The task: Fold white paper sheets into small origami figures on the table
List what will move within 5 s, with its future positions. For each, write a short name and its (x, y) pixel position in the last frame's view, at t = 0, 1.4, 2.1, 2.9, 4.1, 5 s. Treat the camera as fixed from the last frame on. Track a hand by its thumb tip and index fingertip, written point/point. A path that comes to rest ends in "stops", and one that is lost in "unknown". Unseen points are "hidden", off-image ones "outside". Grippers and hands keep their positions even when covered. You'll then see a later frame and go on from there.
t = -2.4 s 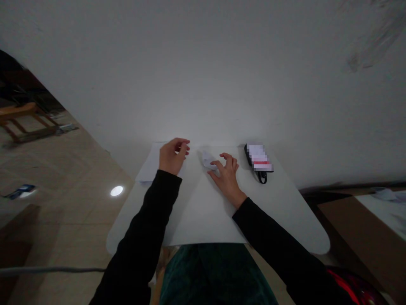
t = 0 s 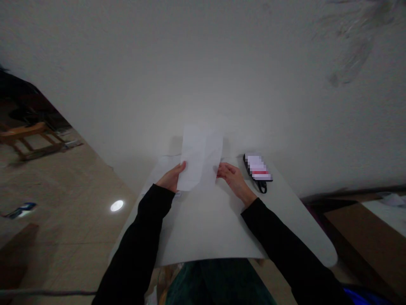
white paper sheet: (200, 159) (214, 164) (202, 161) (206, 161) (217, 175) (217, 175)
left hand: (187, 161)/(196, 164) (199, 169)/(196, 174) (180, 160)/(171, 157) (200, 168)/(203, 168) (204, 169)/(199, 167) (206, 169)/(202, 167)

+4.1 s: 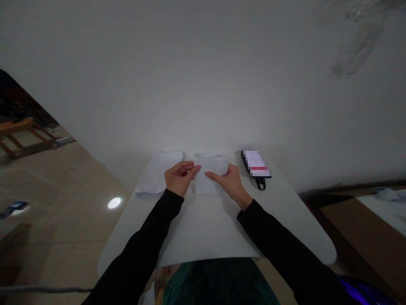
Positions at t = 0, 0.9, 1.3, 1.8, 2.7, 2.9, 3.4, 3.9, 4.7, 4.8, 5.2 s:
white paper sheet: (211, 175) (212, 176) (211, 179) (209, 180) (208, 174) (212, 170) (217, 165) (206, 176) (196, 170) (197, 169) (189, 165)
left hand: (200, 166)/(194, 164) (202, 167)/(198, 164) (200, 165)/(195, 164) (199, 165)/(195, 164) (202, 168)/(197, 167) (206, 172)/(201, 169) (204, 169)/(201, 166) (201, 169)/(200, 177) (189, 162)/(186, 175) (188, 161)/(186, 174) (180, 159)/(182, 170)
right hand: (207, 173)/(209, 167) (212, 168)/(212, 164) (214, 166)/(213, 166) (221, 161)/(219, 157) (215, 165)/(214, 168) (221, 162)/(220, 164) (225, 159)/(223, 159) (210, 169)/(209, 170) (206, 175)/(204, 179) (206, 175)/(205, 180) (204, 182)/(201, 177)

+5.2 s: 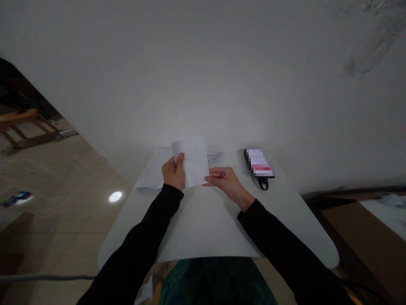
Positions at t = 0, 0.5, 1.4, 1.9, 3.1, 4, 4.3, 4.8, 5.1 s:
white paper sheet: (192, 162) (196, 166) (209, 166) (210, 166) (203, 163) (207, 173) (202, 164) (205, 172) (210, 175)
left hand: (182, 154)/(183, 167) (189, 156)/(187, 169) (207, 175)/(205, 165) (202, 164)/(201, 163) (206, 173)/(201, 169) (207, 173)/(207, 168) (206, 173)/(207, 168) (204, 167)/(204, 168) (210, 171)/(206, 170)
right hand: (206, 179)/(203, 174) (208, 174)/(208, 154) (216, 169)/(212, 162) (225, 170)/(215, 163) (218, 168)/(216, 171) (216, 173)/(211, 168) (214, 171)/(211, 172) (214, 169)/(215, 174) (216, 164)/(215, 166)

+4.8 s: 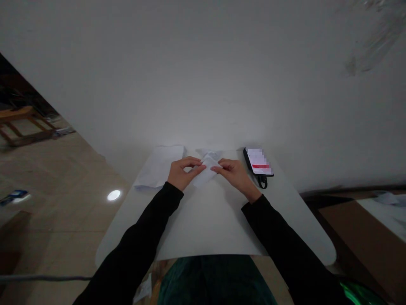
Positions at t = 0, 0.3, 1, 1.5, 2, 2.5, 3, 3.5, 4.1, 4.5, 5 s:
white paper sheet: (205, 170) (210, 173) (212, 174) (216, 176) (217, 175) (217, 175) (214, 172) (214, 172) (216, 174) (210, 171) (208, 170)
left hand: (204, 165)/(204, 166) (210, 169)/(205, 169) (208, 164)/(206, 162) (215, 173)/(213, 168) (215, 171)/(211, 166) (211, 167)/(207, 164) (207, 163)/(202, 161) (208, 164)/(203, 162) (214, 169)/(212, 168) (208, 166)/(205, 172) (205, 164)/(199, 174)
right hand: (214, 168)/(215, 173) (216, 163)/(215, 165) (214, 164)/(211, 166) (217, 162)/(216, 165) (216, 163)/(217, 165) (217, 163)/(221, 159) (222, 158)/(219, 158) (223, 158)/(223, 159) (222, 159)/(222, 161) (215, 163)/(214, 169) (213, 165)/(212, 174)

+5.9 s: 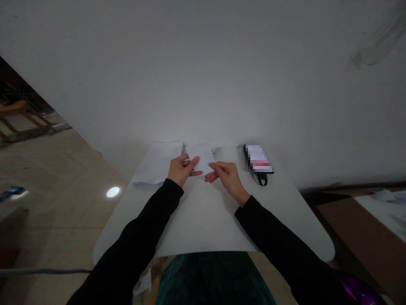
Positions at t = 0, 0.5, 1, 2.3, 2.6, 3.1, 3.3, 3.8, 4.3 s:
white paper sheet: (201, 159) (199, 158) (204, 174) (200, 163) (206, 151) (202, 156) (207, 151) (211, 150) (212, 158)
left hand: (201, 158)/(199, 157) (197, 156)/(194, 166) (203, 163)/(196, 173) (192, 154)/(189, 155) (196, 156)/(197, 158) (194, 155)/(192, 155) (202, 161)/(199, 152) (203, 164)/(204, 154) (198, 166)/(204, 159)
right hand: (210, 163)/(207, 170) (203, 173)/(209, 186) (209, 165)/(210, 175) (211, 164)/(212, 165) (215, 161)/(217, 162) (207, 170)/(211, 178) (212, 163)/(216, 173) (216, 159)/(219, 169) (221, 155)/(213, 163)

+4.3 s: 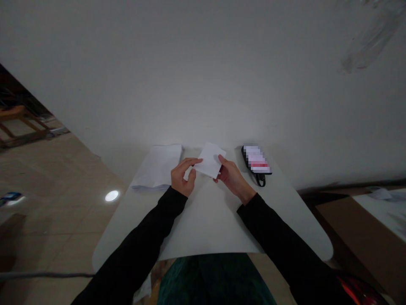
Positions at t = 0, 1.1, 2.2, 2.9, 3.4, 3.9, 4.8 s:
white paper sheet: (210, 160) (210, 161) (207, 202) (203, 214) stops
left hand: (196, 168)/(203, 161) (204, 173)/(205, 156) (192, 196)/(188, 187) (204, 238)/(202, 236) (201, 226)/(200, 233) (199, 229)/(203, 220) (194, 241)/(201, 239)
right hand: (219, 157)/(212, 165) (220, 157)/(214, 166) (226, 216)/(217, 215) (225, 231)/(223, 233) (220, 215)/(221, 222) (217, 213)/(221, 222) (218, 214)/(219, 219)

